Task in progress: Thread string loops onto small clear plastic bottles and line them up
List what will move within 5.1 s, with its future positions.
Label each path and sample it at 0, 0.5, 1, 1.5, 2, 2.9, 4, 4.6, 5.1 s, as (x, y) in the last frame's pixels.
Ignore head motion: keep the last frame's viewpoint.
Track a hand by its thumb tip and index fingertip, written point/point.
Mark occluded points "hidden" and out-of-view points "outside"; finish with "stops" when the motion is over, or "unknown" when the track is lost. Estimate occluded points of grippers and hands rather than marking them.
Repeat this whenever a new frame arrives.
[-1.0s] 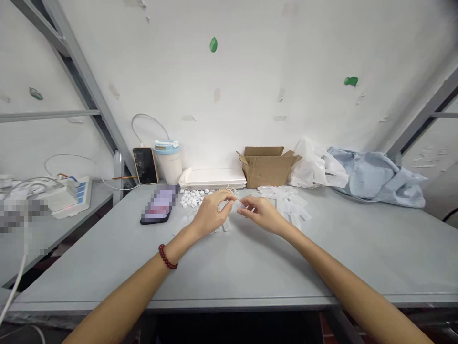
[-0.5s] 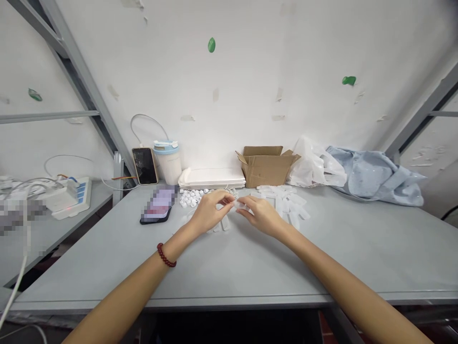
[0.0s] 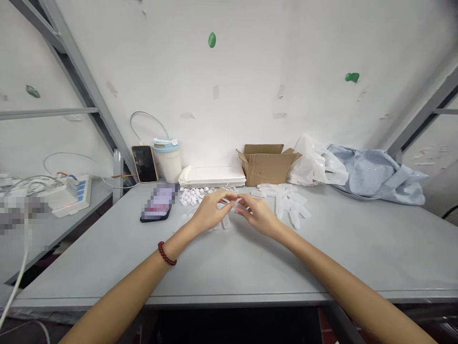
small clear plastic bottle: (237, 204) (239, 202) (240, 209) (233, 218) stops
left hand: (232, 203)/(239, 200) (235, 206)/(242, 197) (243, 217)/(245, 204) (236, 227)/(235, 215) (222, 202)/(223, 198) (216, 206)/(226, 211) (211, 201)/(225, 199) (215, 192)/(224, 186) (213, 192)/(217, 182)
right hand: (237, 209)/(230, 199) (238, 205)/(238, 199) (236, 206)/(239, 204) (236, 217)/(235, 214) (236, 219)/(235, 216) (238, 218)/(237, 213) (267, 192)/(261, 191) (254, 202)/(251, 202) (262, 192)/(250, 190)

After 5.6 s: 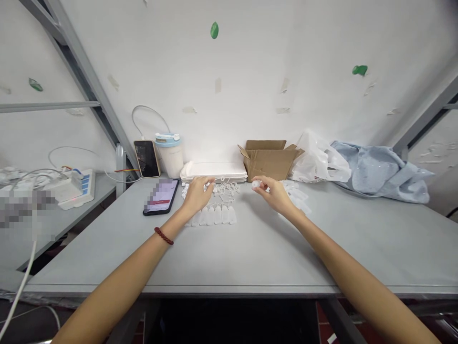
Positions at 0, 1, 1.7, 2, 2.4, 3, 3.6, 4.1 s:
small clear plastic bottle: (257, 185) (242, 195) (240, 194) (239, 194) (240, 194) (240, 210) stops
thin white string loop: (215, 183) (236, 189) (235, 188) (237, 188) (239, 187) hidden hidden hidden
left hand: (212, 183)/(217, 181) (233, 195)/(239, 195) (231, 193)/(235, 189) (233, 196)/(238, 191) (237, 200)/(242, 192) (243, 218)/(244, 205) (241, 221)/(238, 212) (243, 223)/(238, 208)
right hand: (255, 187)/(252, 183) (238, 199)/(248, 204) (239, 200)/(237, 186) (240, 200)/(236, 189) (239, 197)/(235, 193) (241, 207)/(245, 214) (241, 212)/(239, 212) (241, 209)/(240, 207)

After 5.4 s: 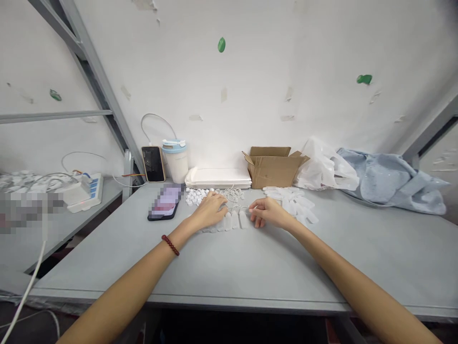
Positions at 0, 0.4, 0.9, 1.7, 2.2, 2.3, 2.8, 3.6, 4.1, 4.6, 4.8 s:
small clear plastic bottle: hidden hidden hidden hidden hidden hidden (272, 195) (243, 206) stops
thin white string loop: hidden hidden (225, 192) (225, 193) (225, 193) (226, 193) (228, 196) (236, 202) (239, 201) (247, 206) (240, 195)
left hand: (225, 206)/(230, 205) (224, 202)/(231, 197) (222, 195)/(229, 188) (224, 193)/(228, 196) (226, 194)/(226, 194) (227, 195)/(227, 194) (231, 197)/(229, 195) (238, 202)/(238, 203) (243, 202)/(244, 204) (243, 204)/(242, 203) (239, 202)/(239, 198)
right hand: (251, 211)/(249, 214) (247, 214)/(247, 214) (247, 214)/(246, 214) (272, 193)/(268, 190) (283, 193)/(279, 188) (285, 194)/(279, 188) (278, 194)/(269, 184) (246, 211)/(236, 203) (245, 206)/(238, 202) (242, 211)/(238, 204) (245, 208)/(241, 204)

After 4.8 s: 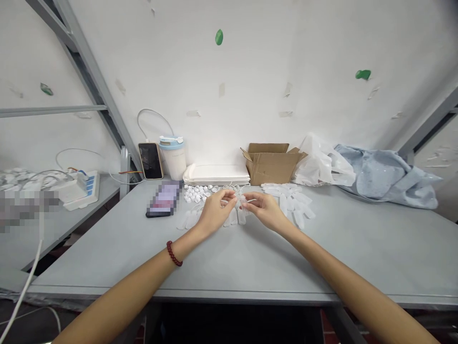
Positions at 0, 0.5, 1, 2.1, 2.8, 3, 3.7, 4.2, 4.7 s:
small clear plastic bottle: (241, 200) (246, 205) (247, 212) (246, 216) stops
small clear plastic bottle: hidden hidden hidden hidden hidden hidden hidden (274, 192) (264, 188)
thin white string loop: (238, 191) (245, 198) hidden hidden hidden hidden hidden hidden hidden
left hand: (238, 198)/(237, 194) (248, 214)/(250, 201) (248, 217)/(250, 209) (247, 225)/(244, 212) (246, 225)/(243, 210) (247, 224)/(243, 207) (240, 200)/(242, 197) (243, 198)/(239, 202) (222, 178)/(227, 180)
right hand: (243, 204)/(239, 200) (245, 202)/(243, 202) (249, 209)/(247, 213) (247, 211)/(246, 210) (248, 210)/(246, 208) (248, 210)/(247, 207) (277, 188)/(269, 185) (276, 193)/(271, 191) (266, 191)/(262, 185)

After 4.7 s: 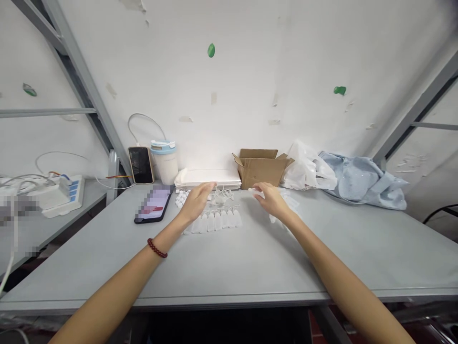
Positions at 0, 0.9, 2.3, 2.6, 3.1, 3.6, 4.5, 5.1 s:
small clear plastic bottle: (254, 192) (235, 197) (238, 200) (248, 200) (247, 216) (244, 218) stops
thin white string loop: (216, 186) (231, 190) (243, 195) (252, 189) hidden hidden hidden hidden
left hand: (213, 183)/(218, 184) (228, 208)/(234, 191) (239, 211)/(242, 196) (247, 210)/(249, 198) (248, 223)/(247, 212) (244, 224)/(244, 214) (213, 193)/(215, 194) (205, 191)/(208, 194)
right hand: (257, 195)/(252, 189) (237, 202)/(235, 195) (238, 202)/(239, 198) (246, 200)/(250, 197) (245, 214)/(247, 215) (244, 213)/(244, 217) (257, 194)/(255, 196) (264, 195)/(259, 192)

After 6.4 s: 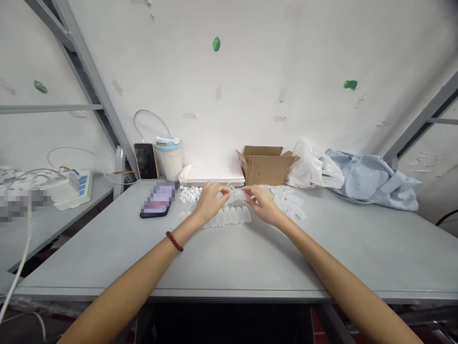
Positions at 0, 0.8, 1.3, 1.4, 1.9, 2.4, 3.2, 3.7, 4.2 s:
small clear plastic bottle: (243, 195) (239, 197) (242, 194) (244, 193) (244, 197) (247, 202) (254, 215) stops
thin white string loop: (231, 191) (236, 190) (245, 188) (247, 186) (248, 190) (248, 192) hidden hidden hidden
left hand: (230, 194)/(231, 196) (234, 196)/(238, 195) (238, 200)/(244, 189) (241, 204)/(246, 191) (244, 205)/(246, 193) (248, 210)/(251, 197) (254, 222)/(255, 207) (255, 222)/(255, 205) (253, 222)/(254, 213)
right hand: (246, 198)/(241, 192) (242, 203)/(234, 189) (242, 197)/(240, 189) (243, 194)/(242, 188) (243, 197)/(243, 192) (247, 199)/(247, 197) (258, 210)/(258, 216) stops

